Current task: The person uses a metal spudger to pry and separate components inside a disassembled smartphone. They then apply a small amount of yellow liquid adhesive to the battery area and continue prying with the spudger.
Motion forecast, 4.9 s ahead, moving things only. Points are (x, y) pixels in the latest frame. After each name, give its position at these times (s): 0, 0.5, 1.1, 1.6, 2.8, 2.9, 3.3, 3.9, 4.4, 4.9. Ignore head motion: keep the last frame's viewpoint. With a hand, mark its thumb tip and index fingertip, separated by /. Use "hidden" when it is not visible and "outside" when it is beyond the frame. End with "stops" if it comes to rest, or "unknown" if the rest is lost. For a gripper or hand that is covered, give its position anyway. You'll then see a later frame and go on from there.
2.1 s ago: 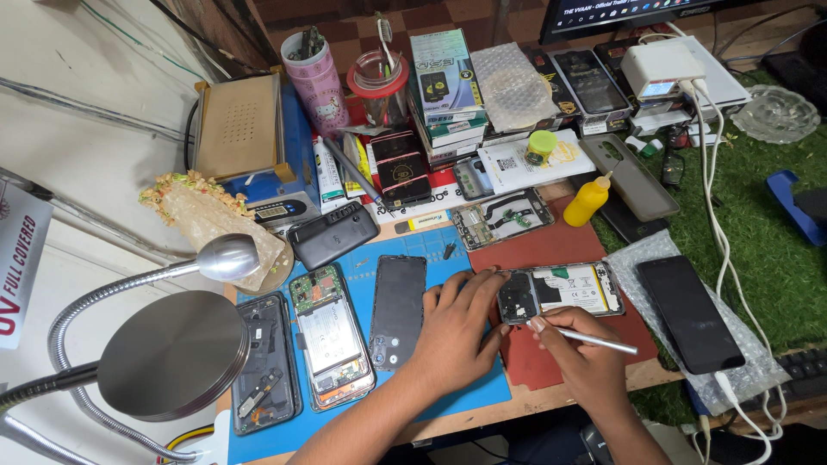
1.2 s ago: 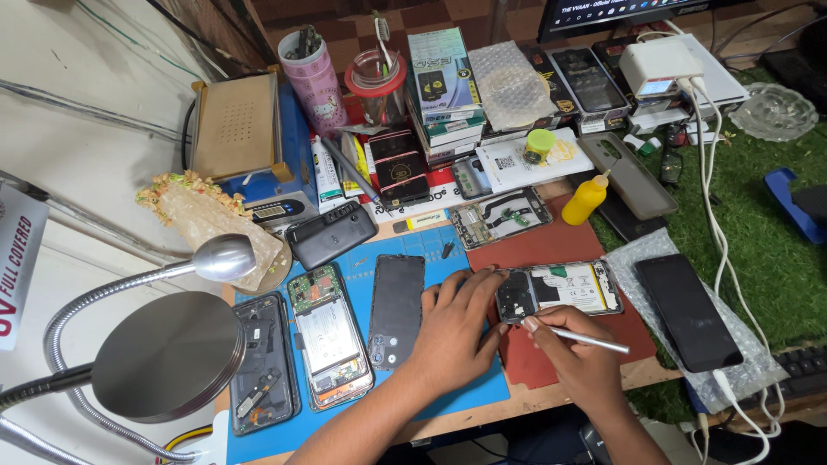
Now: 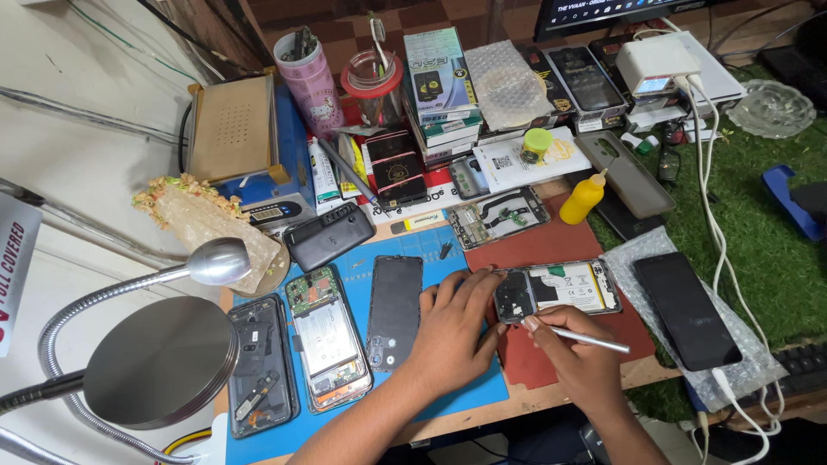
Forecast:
silver metal spudger: (578, 336) (590, 334) (597, 336) (599, 335) (597, 367) (589, 366) (584, 358) (585, 350) stops
left hand: (499, 331)/(496, 271) (500, 333)/(507, 297) (488, 332)/(502, 315) (530, 410)/(517, 402) (558, 439)/(545, 414) (558, 437)/(543, 413) (554, 431)/(517, 419) (514, 353)/(483, 292) (516, 343)/(491, 275) (517, 344)/(493, 279)
right hand: (532, 326)/(531, 324) (544, 320)/(541, 315) (551, 322)/(548, 315) (556, 317)/(548, 310) (544, 345)/(551, 345) (539, 348)/(545, 346) (538, 341)/(542, 340) (539, 332)/(544, 333) stops

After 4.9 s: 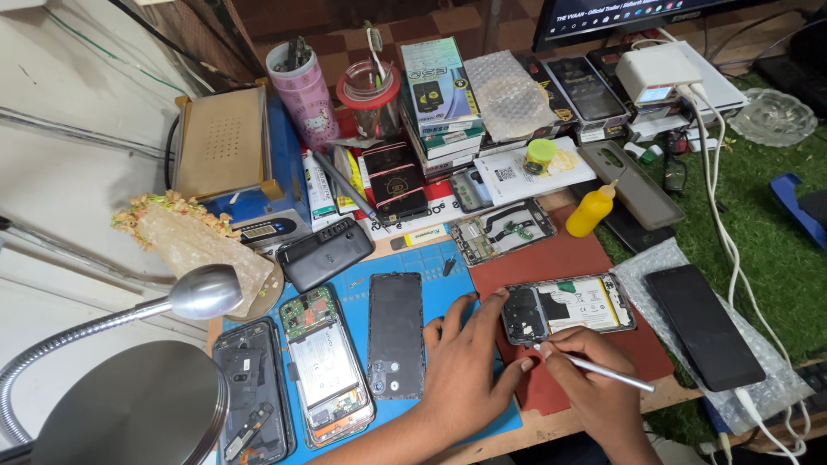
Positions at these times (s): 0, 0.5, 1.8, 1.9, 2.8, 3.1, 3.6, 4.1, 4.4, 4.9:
left hand: (524, 363)/(496, 294) (526, 374)/(495, 295) (531, 379)/(495, 293) stops

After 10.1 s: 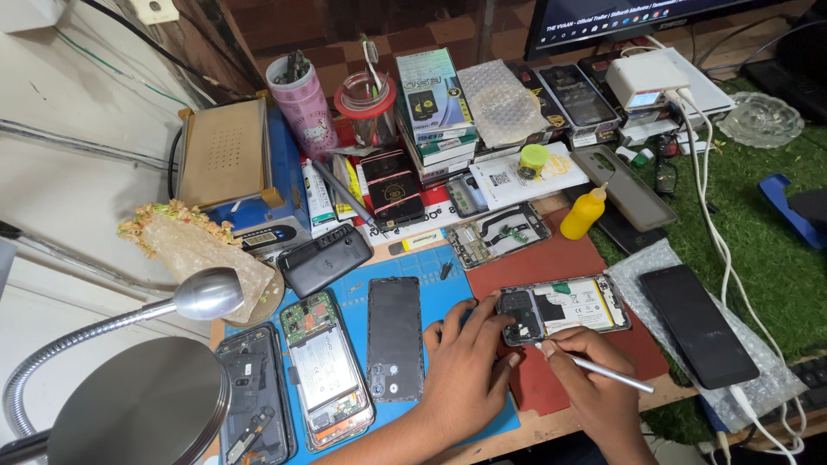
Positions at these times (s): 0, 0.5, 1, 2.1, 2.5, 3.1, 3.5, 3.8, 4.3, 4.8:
left hand: (512, 363)/(507, 320) (514, 364)/(510, 324) (515, 368)/(513, 330) (524, 373)/(508, 324) stops

